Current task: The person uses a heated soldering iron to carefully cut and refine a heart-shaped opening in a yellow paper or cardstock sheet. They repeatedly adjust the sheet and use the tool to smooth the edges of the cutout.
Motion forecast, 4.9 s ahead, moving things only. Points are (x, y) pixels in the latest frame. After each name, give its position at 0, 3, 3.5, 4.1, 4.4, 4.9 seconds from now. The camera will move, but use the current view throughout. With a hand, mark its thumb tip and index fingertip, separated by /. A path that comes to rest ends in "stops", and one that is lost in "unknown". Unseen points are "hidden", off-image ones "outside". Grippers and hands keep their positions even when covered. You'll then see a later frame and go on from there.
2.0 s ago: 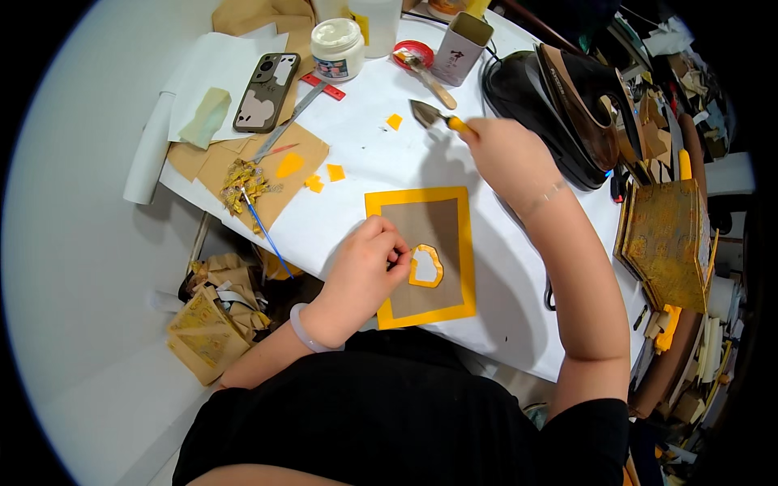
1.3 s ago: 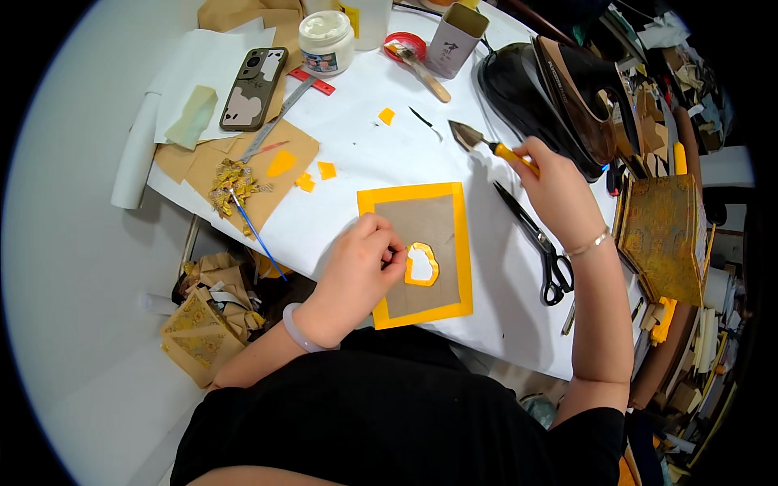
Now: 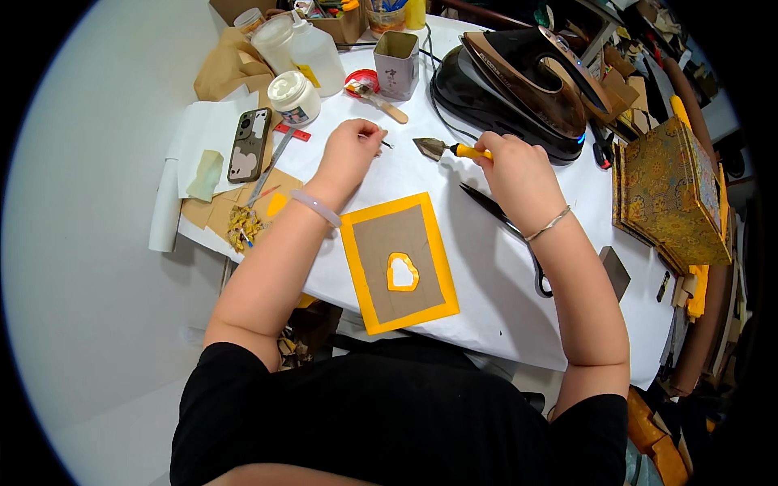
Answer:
yellow-handled soldering iron with triangular tip: (457, 149) (437, 158) (449, 158) (450, 149) (456, 155) (464, 227)
right hand: (481, 157)/(483, 153) (475, 165)/(479, 159) (475, 168)/(480, 162) (466, 155)/(475, 144) (469, 164)/(473, 149) (491, 234)/(487, 215)

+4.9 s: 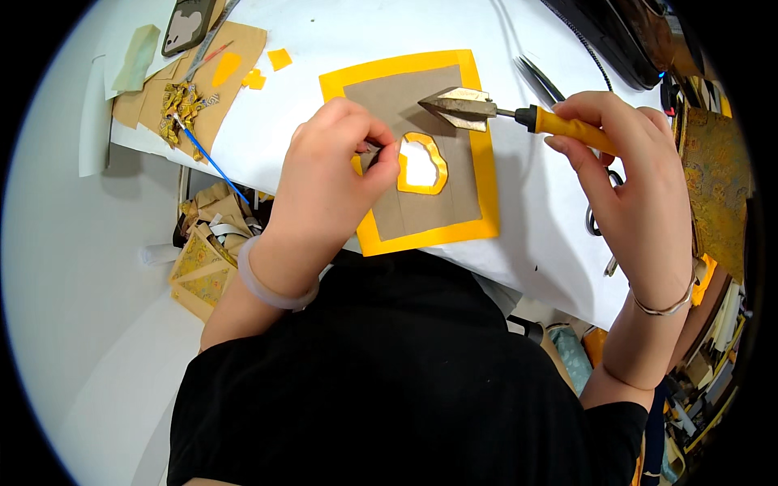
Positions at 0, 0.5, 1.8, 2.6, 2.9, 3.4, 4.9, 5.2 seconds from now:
yellow-handled soldering iron with triangular tip: (530, 118) (574, 118) (529, 106) (531, 103) (513, 87) (533, 82) (444, 156) (444, 156)
yellow-covered card sheet with cutout: (413, 153) (413, 137) (383, 146) (378, 148) (372, 144) (378, 137) stops
left hand: (387, 151)/(381, 144) (377, 141)/(370, 136) (356, 149)/(349, 144) (355, 152)/(344, 147) (350, 150)/(339, 145) (353, 142)/(343, 137) (353, 143)/(349, 132) (353, 142)/(348, 131)
right hand: (567, 140)/(571, 112) (593, 144)/(605, 126) (571, 153)/(579, 113) (553, 125)/(567, 101) (538, 121)/(556, 110) (565, 112)/(573, 109) (488, 187)/(489, 158) (488, 188)/(489, 160)

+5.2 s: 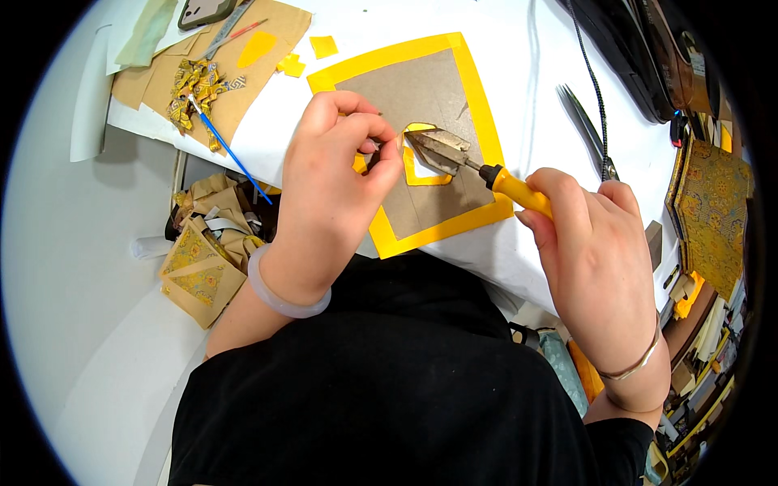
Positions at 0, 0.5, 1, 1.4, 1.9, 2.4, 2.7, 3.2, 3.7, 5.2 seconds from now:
yellow-handled soldering iron with triangular tip: (494, 176) (486, 175) (558, 167) (550, 176) (527, 187) (504, 193) (498, 191) (485, 186) (470, 179) (515, 205)
left hand: (393, 148)/(391, 136) (380, 134)/(377, 126) (392, 145)/(390, 132) (397, 132)/(401, 118) (382, 153)/(372, 138) (379, 148)/(372, 138) (378, 149)/(371, 139) (378, 148)/(372, 139) (372, 144)/(365, 135) (383, 158)/(374, 149)
right hand: (530, 211)/(537, 186) (529, 212)/(532, 189) (595, 215)/(600, 186) (587, 218)/(594, 194) (562, 226)/(572, 203) (542, 231)/(550, 209) (538, 229)/(544, 205) (527, 225)/(532, 201) (520, 220)/(525, 203) (550, 250)/(563, 230)

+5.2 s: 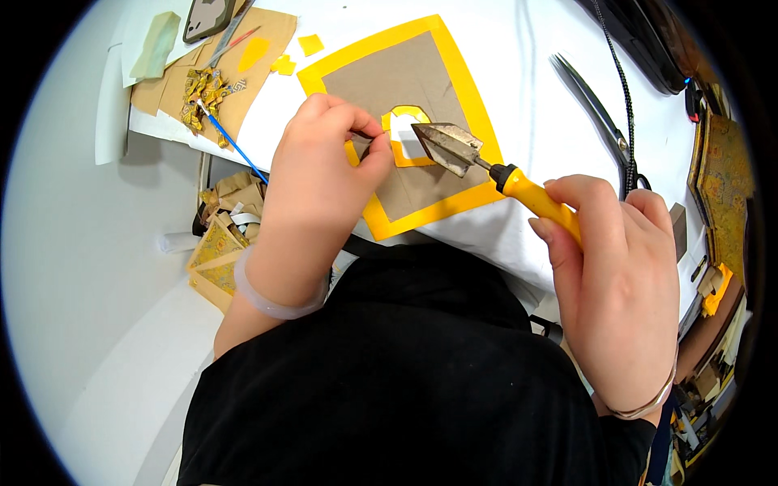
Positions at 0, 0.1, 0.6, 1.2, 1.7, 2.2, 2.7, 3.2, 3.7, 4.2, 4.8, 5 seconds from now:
yellow-handled soldering iron with triangular tip: (504, 177) (510, 177) (476, 181) (520, 163) (545, 154) (497, 174) (470, 178) (473, 177) (474, 172) (476, 157) (469, 155) (470, 154)
right hand: (548, 225)/(559, 202) (551, 224)/(563, 202) (517, 224)/(528, 204) (571, 211)/(577, 188) (592, 205)/(598, 182) (539, 216)/(551, 196) (513, 218)/(522, 198) (515, 216)/(526, 197) (521, 209)/(526, 189) (531, 184)/(529, 161) (525, 179)/(525, 156) (526, 179)/(527, 153)

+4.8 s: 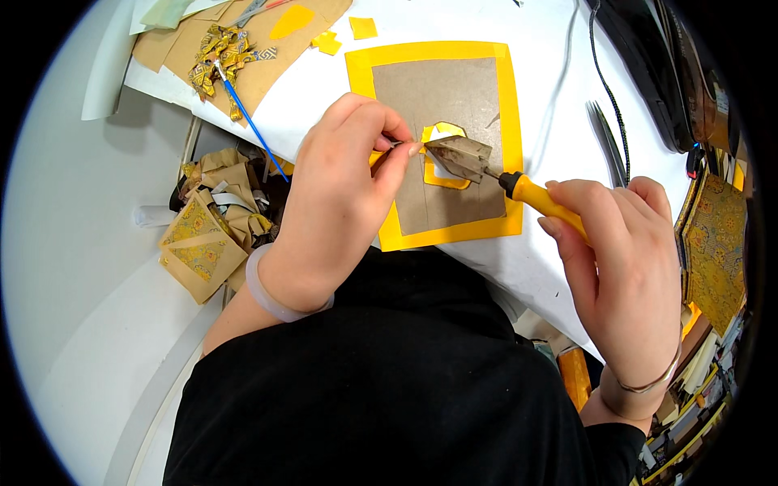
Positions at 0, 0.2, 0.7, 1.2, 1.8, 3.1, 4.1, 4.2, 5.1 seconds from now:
yellow-handled soldering iron with triangular tip: (511, 183) (511, 183) (510, 181) (569, 178) (598, 185) (536, 228) (522, 221) (519, 222) (552, 245)
yellow-covered card sheet with cutout: (439, 145) (439, 145) (439, 145) (438, 146) (458, 132) (474, 133) stops
left hand: (405, 150)/(397, 138) (404, 151)/(396, 139) (404, 150)/(396, 138) (393, 160)/(394, 142) (420, 190)/(425, 141) (429, 165)/(454, 152) (425, 164)/(447, 156) (419, 164)/(439, 156) (456, 155)/(463, 148)
right hand: (557, 218)/(564, 198) (557, 217)/(566, 195) (559, 212)/(565, 194) (619, 223)/(621, 197) (638, 237)/(639, 216) (562, 275)/(577, 256) (544, 271)/(561, 249) (541, 274)/(559, 251) (570, 288)/(591, 269)

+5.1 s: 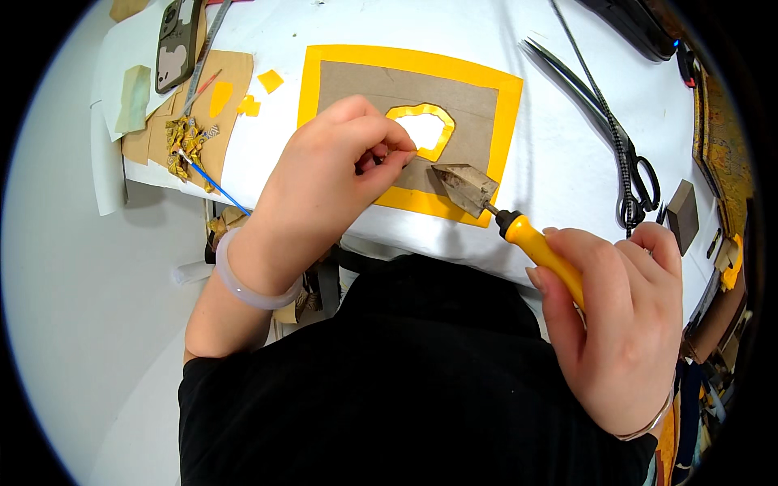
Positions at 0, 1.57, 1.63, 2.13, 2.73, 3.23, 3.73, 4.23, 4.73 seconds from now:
yellow-handled soldering iron with triangular tip: (509, 224) (510, 209) (513, 202) (655, 76) (523, 68) (506, 78) (493, 77) (506, 92) (499, 76)
yellow-covered card sheet with cutout: (408, 129) (410, 142) (407, 141) (395, 161) (345, 184) (295, 238) (301, 186) (283, 123) (258, 114)
left hand: (401, 157)/(404, 149) (388, 185)/(396, 170) (388, 190)/(397, 171) (339, 250)/(327, 245) (342, 263)/(346, 246) (259, 288)/(254, 313) (243, 249)/(239, 225) (227, 211)/(179, 164) (219, 200)/(219, 161)
right hand: (549, 267)/(564, 240) (548, 264)/(559, 239) (559, 256)/(568, 229) (698, 144)/(657, 113) (550, 102)/(553, 79) (538, 107)/(539, 84) (533, 102)/(521, 83) (548, 123)/(556, 72) (542, 111)/(562, 123)

